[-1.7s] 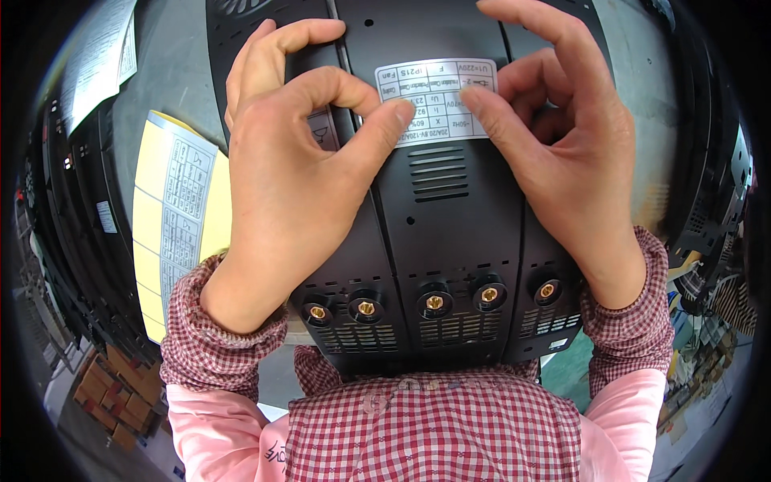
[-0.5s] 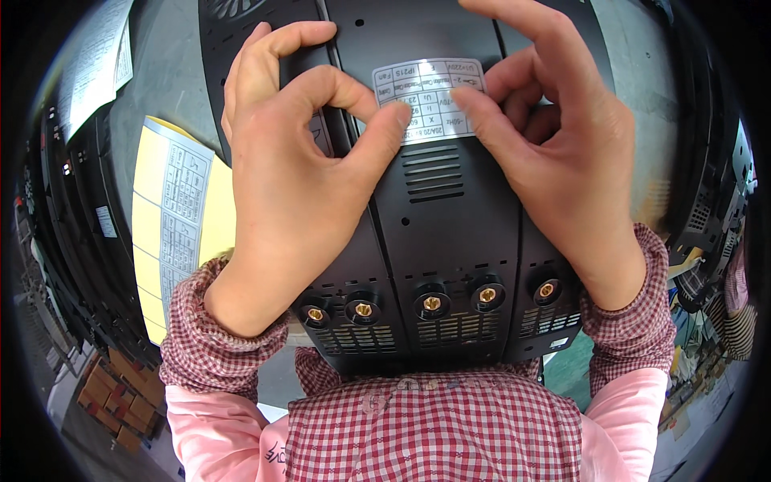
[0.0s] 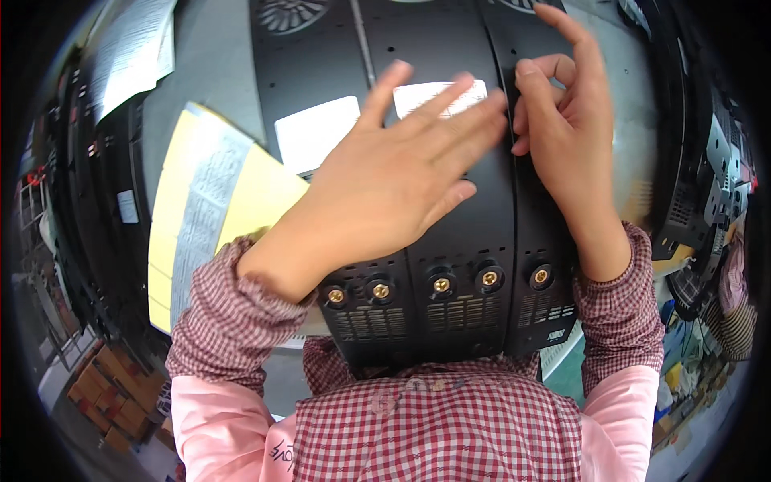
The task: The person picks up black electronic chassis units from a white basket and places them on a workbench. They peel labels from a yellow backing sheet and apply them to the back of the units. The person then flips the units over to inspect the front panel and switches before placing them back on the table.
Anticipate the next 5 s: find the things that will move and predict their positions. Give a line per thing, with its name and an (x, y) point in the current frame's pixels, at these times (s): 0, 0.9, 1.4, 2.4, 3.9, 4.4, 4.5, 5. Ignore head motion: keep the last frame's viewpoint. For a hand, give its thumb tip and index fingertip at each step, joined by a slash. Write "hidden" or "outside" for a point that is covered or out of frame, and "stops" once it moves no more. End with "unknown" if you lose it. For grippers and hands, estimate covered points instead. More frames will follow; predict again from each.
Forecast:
yellow label backing sheet: (223, 217) (237, 248) (201, 295) outside (325, 449) outside outside outside
left hand: (462, 188)/(494, 124) (237, 234)/(182, 208) (233, 241)/(124, 220) unknown
right hand: (517, 65)/(532, 14) (261, 131)/(277, 93) (163, 218)/(171, 193) unknown

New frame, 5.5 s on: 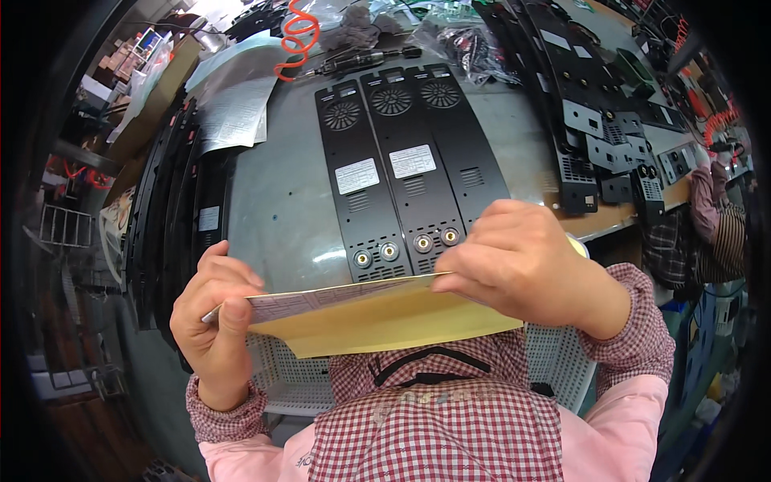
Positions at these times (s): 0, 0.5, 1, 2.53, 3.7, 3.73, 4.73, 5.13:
yellow label backing sheet: (392, 313) (425, 279) (416, 253) (267, 278) (286, 228) stops
silver specification label: hidden hidden (535, 199) (494, 144) (464, 154) (464, 155) stops
left hand: (249, 299)/(258, 301) (275, 212)/(292, 239) (261, 171)/(273, 184) (164, 214)/(161, 216) (443, 166)/(438, 165) (443, 166)/(437, 166) (442, 172)/(435, 173) (441, 173)/(434, 173)
right hand: (439, 285)/(473, 273) (569, 248)/(561, 236) (557, 191)/(548, 193) (510, 129)/(505, 123) (486, 147)/(487, 118) (486, 147)/(487, 119) (483, 155)/(484, 125) (483, 154)/(486, 125)

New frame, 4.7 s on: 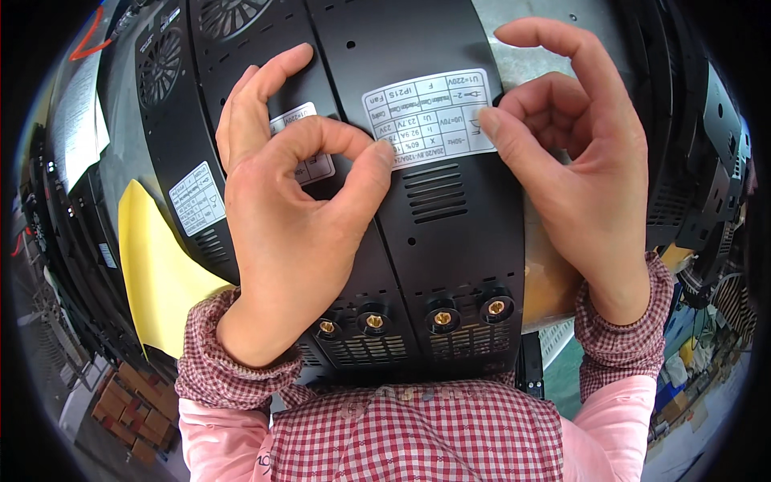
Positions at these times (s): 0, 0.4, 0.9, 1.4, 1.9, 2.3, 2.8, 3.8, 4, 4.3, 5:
yellow label backing sheet: (159, 277) (159, 277) (159, 277) (159, 277) (159, 277) (159, 277) (159, 277) (159, 277) (159, 277) (159, 277) (223, 305)
left hand: (367, 155)/(350, 155) (366, 156)/(349, 156) (363, 153)/(346, 153) (359, 150)/(344, 152) (363, 158)/(346, 158) (366, 157)/(349, 158) (366, 163)/(349, 163) (443, 209)/(419, 74) (473, 241)/(510, 156) (459, 253)/(519, 218) (141, 252)/(116, 239)
right hand: (482, 119)/(498, 34) (483, 121)/(503, 34) (484, 120)/(499, 42) (485, 120)/(494, 37) (487, 125)/(502, 45) (498, 123)/(500, 50) (496, 128)/(498, 58) (583, 77)/(594, 22) (583, 67)/(584, 16) (602, 73)/(591, 9) (547, 160)/(545, 107)

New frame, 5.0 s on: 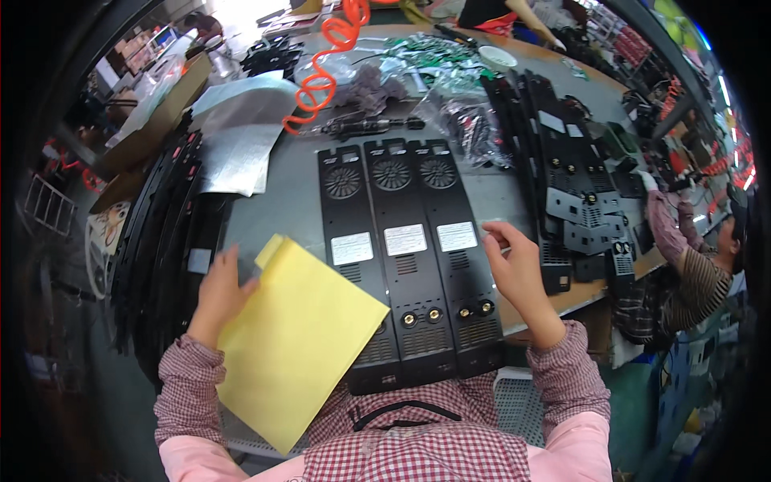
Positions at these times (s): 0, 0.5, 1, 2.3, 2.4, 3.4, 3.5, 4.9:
black chassis panel: (353, 255) (353, 255) (353, 255) (337, 262) (335, 262) (230, 382) (210, 389) (376, 373)
yellow label backing sheet: (295, 340) (244, 223) (236, 212) stops
red rocker switch: hidden hidden hidden (470, 188) (466, 190) (398, 108) (391, 107) hidden
left hand: (246, 274)/(234, 252) (183, 190)/(181, 172) (310, 175)/(308, 154) (307, 123)/(316, 121) (303, 118)/(313, 117) (275, 95)/(304, 93) (272, 94)/(306, 86) (245, 119)/(265, 97)
right hand: (488, 239)/(486, 226) (470, 170)/(479, 145) (466, 167)/(478, 147) (459, 207)/(469, 163) (452, 210)/(459, 165) (380, 138)/(359, 76) (375, 136)/(351, 77) (288, 128)/(286, 98)

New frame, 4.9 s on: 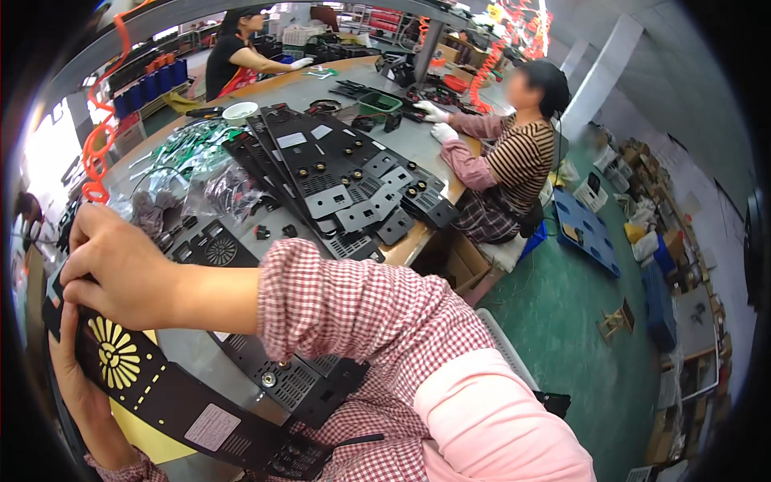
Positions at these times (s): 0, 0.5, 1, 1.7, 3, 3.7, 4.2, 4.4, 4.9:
black chassis panel: (213, 428) (219, 442) (236, 450) (193, 418) (201, 390) stops
black chassis panel: (236, 345) (236, 345) (236, 345) (236, 345) (228, 331) (222, 342) (204, 341) (201, 348) (205, 368)
silver specification label: (222, 320) (222, 320) (222, 320) (222, 320) (222, 330) (216, 340) (205, 341) (202, 347) (204, 367)
red rocker switch: hidden hidden hidden (89, 305) (141, 318) stops
red rocker switch: (289, 231) (289, 231) (289, 231) hidden (227, 317) (228, 325) (236, 274) (212, 263) (172, 258)
left hand: (67, 304)/(70, 280) (45, 319)/(55, 293) (47, 300)/(57, 276) (81, 318)/(78, 314) (188, 275)/(157, 264) (146, 270)/(152, 268) (106, 256)/(114, 247) (101, 251)/(116, 239) (99, 247)/(110, 228)
right hand: (82, 300)/(71, 282) (65, 297)/(71, 260) (70, 292)/(75, 273) (215, 225)/(227, 227) (227, 330)/(229, 316) (227, 339)/(221, 319) (234, 292)/(226, 262) (221, 282)/(200, 248) (178, 287)/(158, 234)

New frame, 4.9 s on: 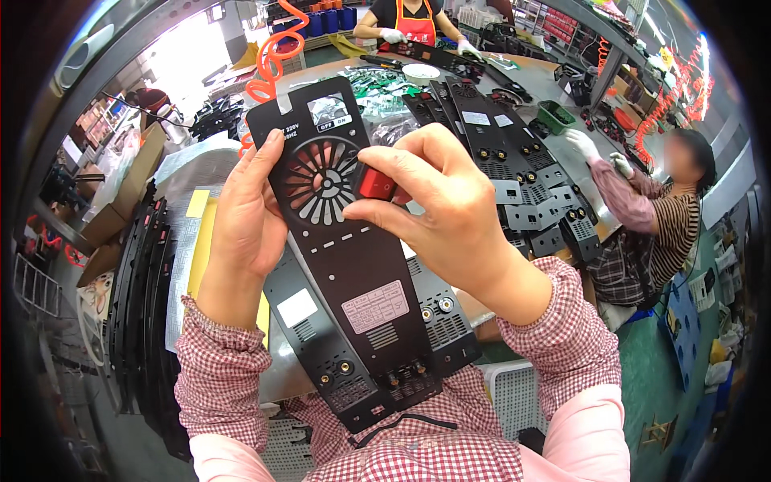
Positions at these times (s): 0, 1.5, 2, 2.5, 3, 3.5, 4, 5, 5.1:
black chassis panel: (376, 308) (347, 376) (351, 384) (353, 383) (335, 299) (348, 309) stops
black chassis panel: (422, 271) (422, 271) (422, 271) (422, 271) (422, 271) (402, 243) (419, 259) (455, 323) (454, 323)
silver specification label: (376, 307) (337, 385) (345, 390) (343, 393) (332, 292) (335, 282) stops
silver specification label: (402, 247) (402, 247) (402, 247) (402, 247) (402, 247) (405, 248) (422, 268) (457, 327) (456, 326)
red rocker switch: (375, 182) (332, 99) (280, 116) (264, 145) (284, 208) (291, 206) stops
red rocker switch: (426, 193) (426, 193) (426, 193) (426, 193) (426, 193) (415, 204) (430, 194) (483, 170) (480, 173)
left hand: (270, 138)/(290, 126) (311, 128)/(317, 95) (323, 122)/(305, 111) (305, 134)/(300, 124) (269, 207)/(238, 188) (370, 180)/(350, 180) (362, 153)/(369, 156) (430, 171)/(429, 145) (433, 173)/(429, 147)
right hand: (358, 213)/(365, 153) (379, 124)/(352, 75) (335, 102)/(336, 85) (312, 119)/(311, 100) (446, 197)/(447, 182) (411, 212)/(420, 203) (428, 213)/(433, 184) (507, 178)/(484, 138) (503, 181)/(478, 134)

